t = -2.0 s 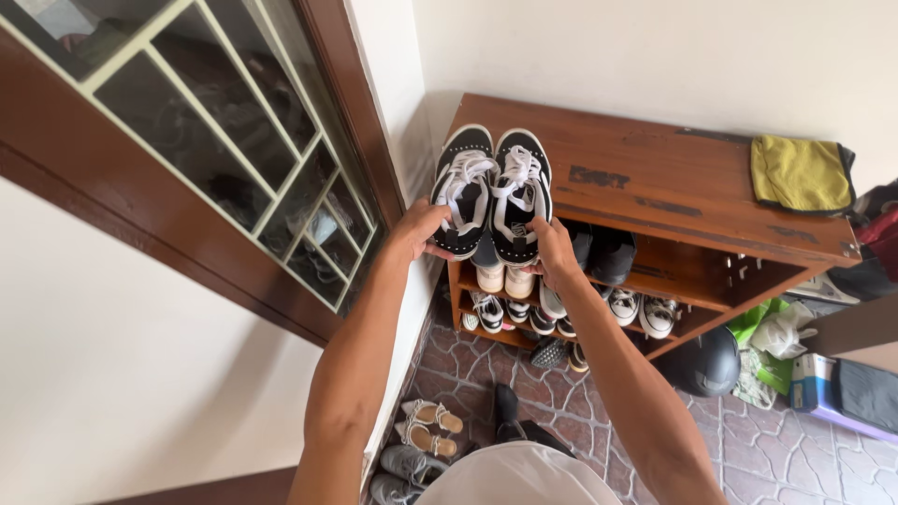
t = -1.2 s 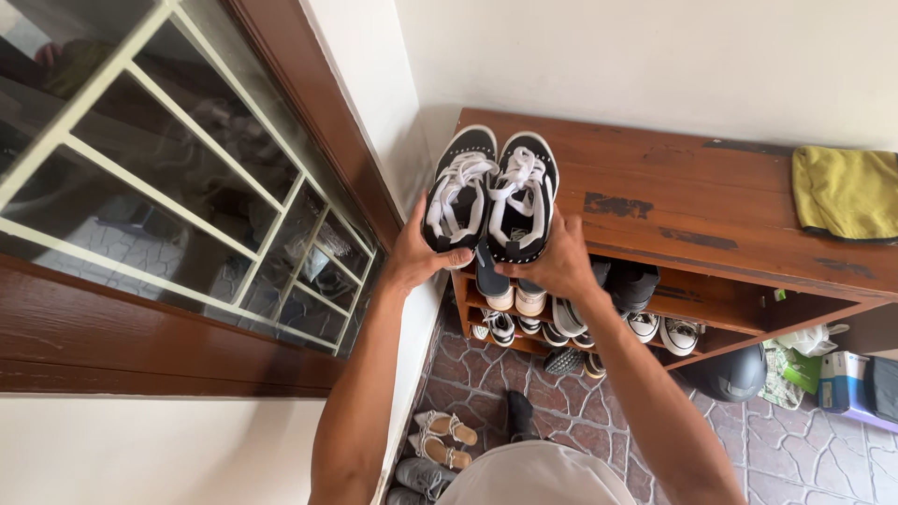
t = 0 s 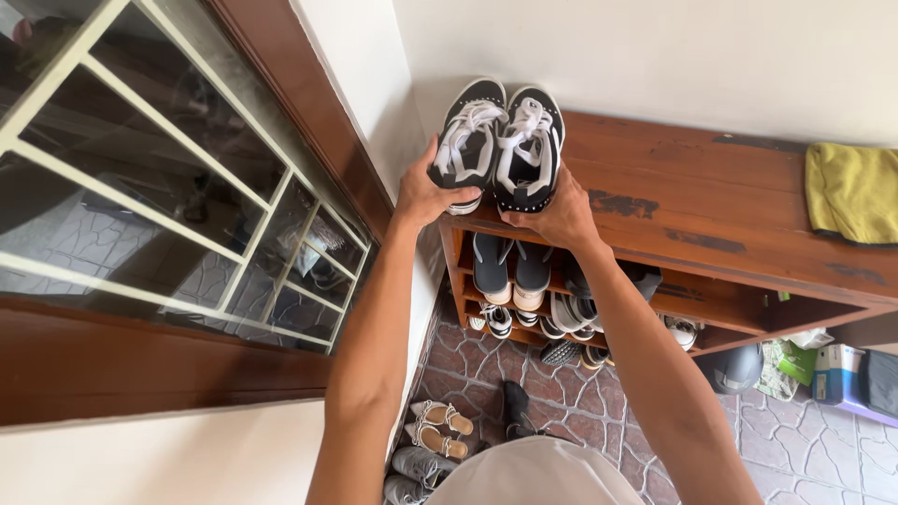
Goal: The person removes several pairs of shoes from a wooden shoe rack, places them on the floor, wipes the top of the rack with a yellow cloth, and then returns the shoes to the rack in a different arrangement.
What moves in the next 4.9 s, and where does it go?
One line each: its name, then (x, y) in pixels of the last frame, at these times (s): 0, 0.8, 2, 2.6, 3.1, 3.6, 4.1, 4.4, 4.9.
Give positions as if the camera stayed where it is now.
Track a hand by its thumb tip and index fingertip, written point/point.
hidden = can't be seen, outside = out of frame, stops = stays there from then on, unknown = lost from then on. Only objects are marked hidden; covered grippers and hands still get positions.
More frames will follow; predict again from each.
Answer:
black lace-up shoe: (597, 271) (597, 271) (597, 271) (597, 267) (595, 271) (589, 295) (594, 355) (622, 399) (641, 306)
left hand: (481, 192)/(434, 133) (492, 278)/(470, 238) (556, 263)/(552, 268) (567, 238)/(549, 248) (563, 242)/(562, 255) (568, 297)/(565, 301) (578, 401)/(564, 376) outside/(587, 411) (636, 422)/(595, 349)
right hand: (503, 217)/(547, 157) (563, 344)/(570, 319) (639, 290)/(634, 281) (618, 288)/(614, 274) (619, 290)/(617, 277) (615, 290)/(627, 266) (590, 391)/(617, 334) (620, 427)/(644, 360) (661, 339)/(680, 288)

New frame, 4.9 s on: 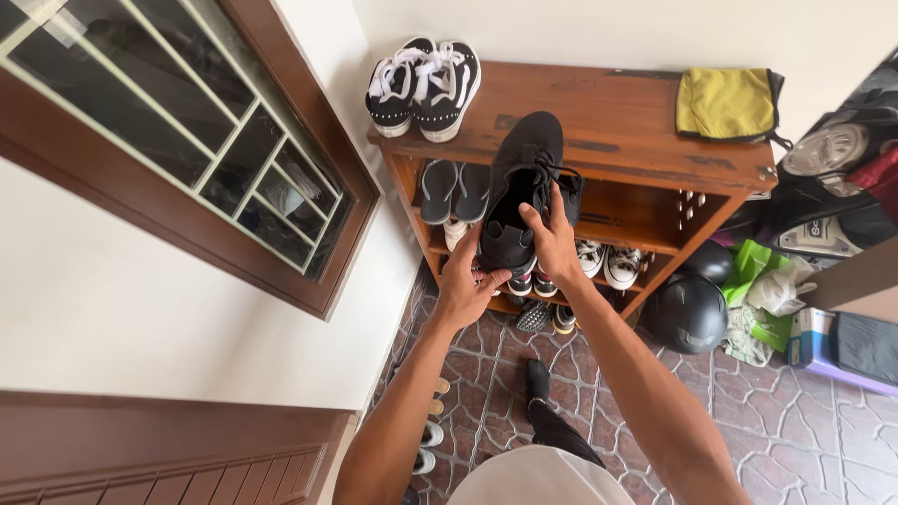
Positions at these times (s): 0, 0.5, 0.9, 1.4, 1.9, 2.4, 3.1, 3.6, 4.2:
black lace-up shoe: (519, 192) (506, 125) (493, 95) (491, 93) (492, 84) (509, 91) stops
left hand: (510, 270)/(479, 221) (503, 181)/(476, 145) (493, 147)/(460, 117) (492, 140)/(461, 112) (492, 139)/(462, 108) (483, 178)/(470, 169) (535, 279)/(533, 281) (544, 202)/(538, 206) (559, 199)/(543, 202)
right hand: (525, 207)/(552, 178) (504, 123)/(534, 109) (492, 89)/(517, 77) (494, 86)/(519, 76) (489, 147)/(517, 86) (527, 217)/(533, 191) (619, 315)/(617, 305) (578, 203)/(581, 200) (567, 234)/(562, 204)

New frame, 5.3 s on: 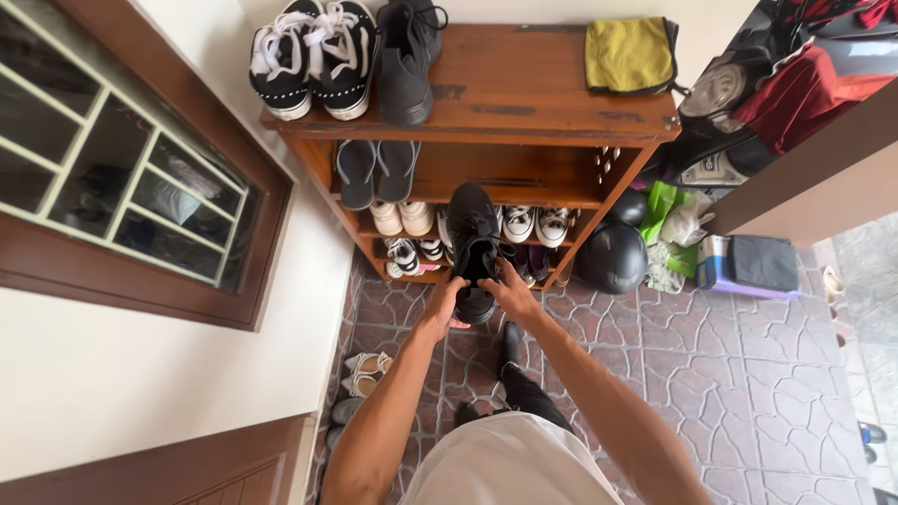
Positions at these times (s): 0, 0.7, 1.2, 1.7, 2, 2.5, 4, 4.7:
black lace-up shoe: (474, 250) (469, 223) (478, 116) (465, 85) (460, 56) (456, 38) (464, 67) (464, 67)
left hand: (463, 280)/(465, 271) (458, 293)/(439, 245) (486, 205)/(451, 138) (470, 143)/(437, 98) (471, 109)/(426, 80) (460, 91)/(422, 59) (425, 226)/(420, 209) (360, 264)/(360, 262)
right hand: (479, 279)/(497, 253) (480, 264)/(496, 230) (495, 139)/(509, 117) (480, 102)/(495, 89) (464, 106)/(496, 67) (455, 84)/(486, 50) (463, 153)/(471, 108) (416, 250)/(415, 249)

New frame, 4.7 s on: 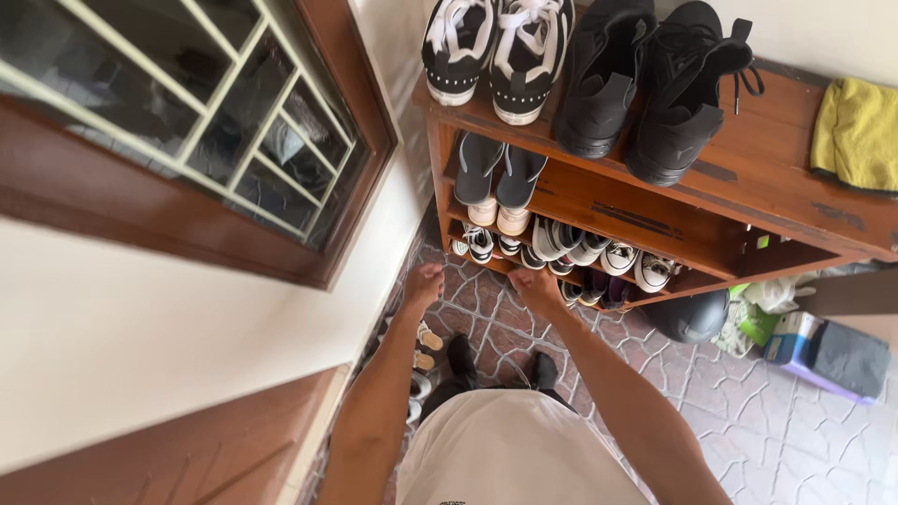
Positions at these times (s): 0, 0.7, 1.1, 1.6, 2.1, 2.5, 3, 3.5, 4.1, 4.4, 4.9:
gray flip-flop: (476, 168) (476, 168) (464, 173) (460, 193) (523, 293) (634, 364) (754, 409) (782, 314) (811, 190) (832, 161) (834, 116)
left hand: (446, 270)/(445, 266) (458, 203)/(461, 210) (460, 200)/(459, 208) (440, 237)/(442, 239) (486, 326)/(489, 325) (579, 398)/(572, 391) (668, 443)/(653, 372) (696, 361)/(683, 295) (735, 252)/(709, 203) (740, 219)/(710, 182) (749, 183)/(713, 155)
right hand: (513, 277)/(510, 274) (476, 216)/(483, 213) (477, 215)/(475, 214) (472, 238)/(471, 238) (523, 320)/(522, 308) (619, 389)/(616, 369) (702, 420)/(697, 394) (736, 338)/(726, 316) (763, 238)/(768, 213) (760, 234)/(798, 193) (766, 193)/(792, 151)

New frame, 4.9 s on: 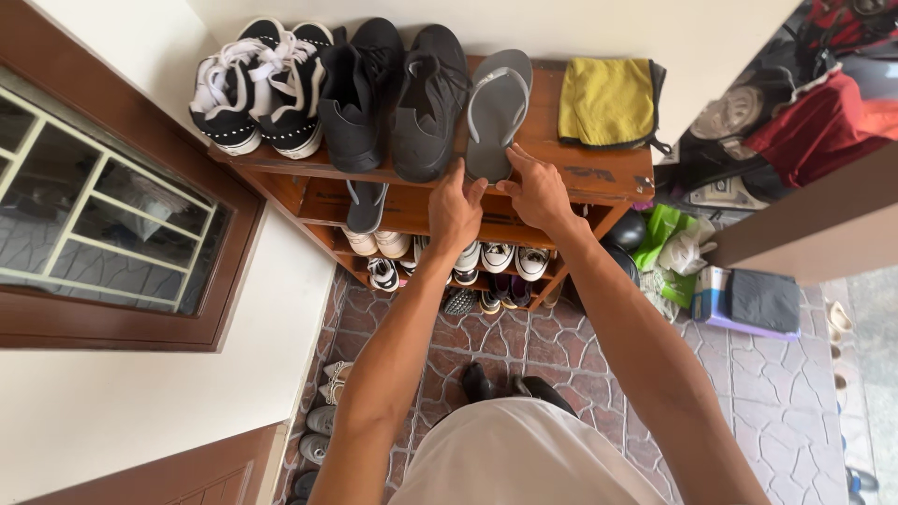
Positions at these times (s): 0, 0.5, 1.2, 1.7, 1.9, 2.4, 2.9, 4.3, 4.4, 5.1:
gray flip-flop: (497, 115) (503, 95) (497, 102) stops
yellow cloth: (610, 102) (610, 102) (610, 102) (604, 111) (606, 120) (645, 74) (632, 80) (627, 66) (620, 75) (620, 75)
left hand: (486, 178)/(461, 160) (491, 161)/(467, 143) (563, 122)/(559, 112) (593, 105)/(562, 105) (597, 106)/(576, 109) (608, 73)/(602, 57) (614, 73)/(623, 23) (593, 111)/(607, 81) (589, 113)/(598, 86) (335, 275)/(327, 269)
right hand: (501, 184)/(509, 145) (508, 166)/(515, 125) (622, 119)/(623, 114) (633, 116)/(648, 114) (630, 119)/(631, 116) (676, 82)/(695, 58) (668, 89)/(682, 70) (618, 81)/(621, 72) (604, 89)/(604, 83) (399, 253)/(399, 251)

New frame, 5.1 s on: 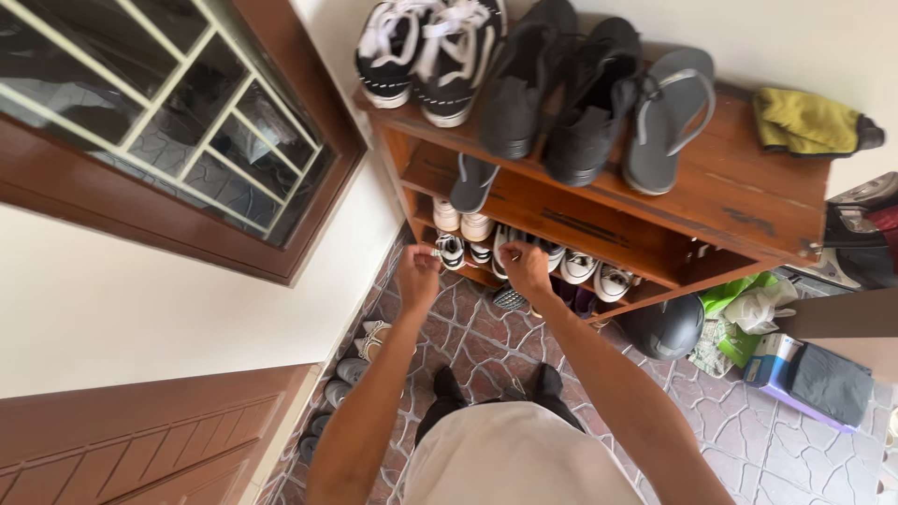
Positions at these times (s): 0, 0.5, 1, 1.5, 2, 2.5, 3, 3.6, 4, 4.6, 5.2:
gray flip-flop: (473, 184) (473, 184) (473, 184) (468, 204) (463, 259) (503, 329) (599, 452) (687, 395) (752, 260) (768, 168) (796, 136)
left hand: (435, 257)/(429, 249) (434, 227)/(435, 226) (461, 219)/(453, 216) (461, 231)/(458, 233) (448, 308)/(446, 307) (477, 377)/(478, 337) (546, 488)/(550, 434) (618, 437)/(618, 377) (682, 311)/(677, 257) (724, 226)/(712, 178) (724, 191)/(714, 162)
right hand: (503, 251)/(502, 248) (495, 241)/(495, 245) (484, 223)/(489, 215) (483, 238)/(487, 234) (467, 294)/(468, 295) (511, 367)/(509, 365) (589, 486)/(583, 477) (670, 429)/(658, 408) (725, 301)/(714, 289) (747, 210)/(742, 212) (756, 177)/(744, 187)

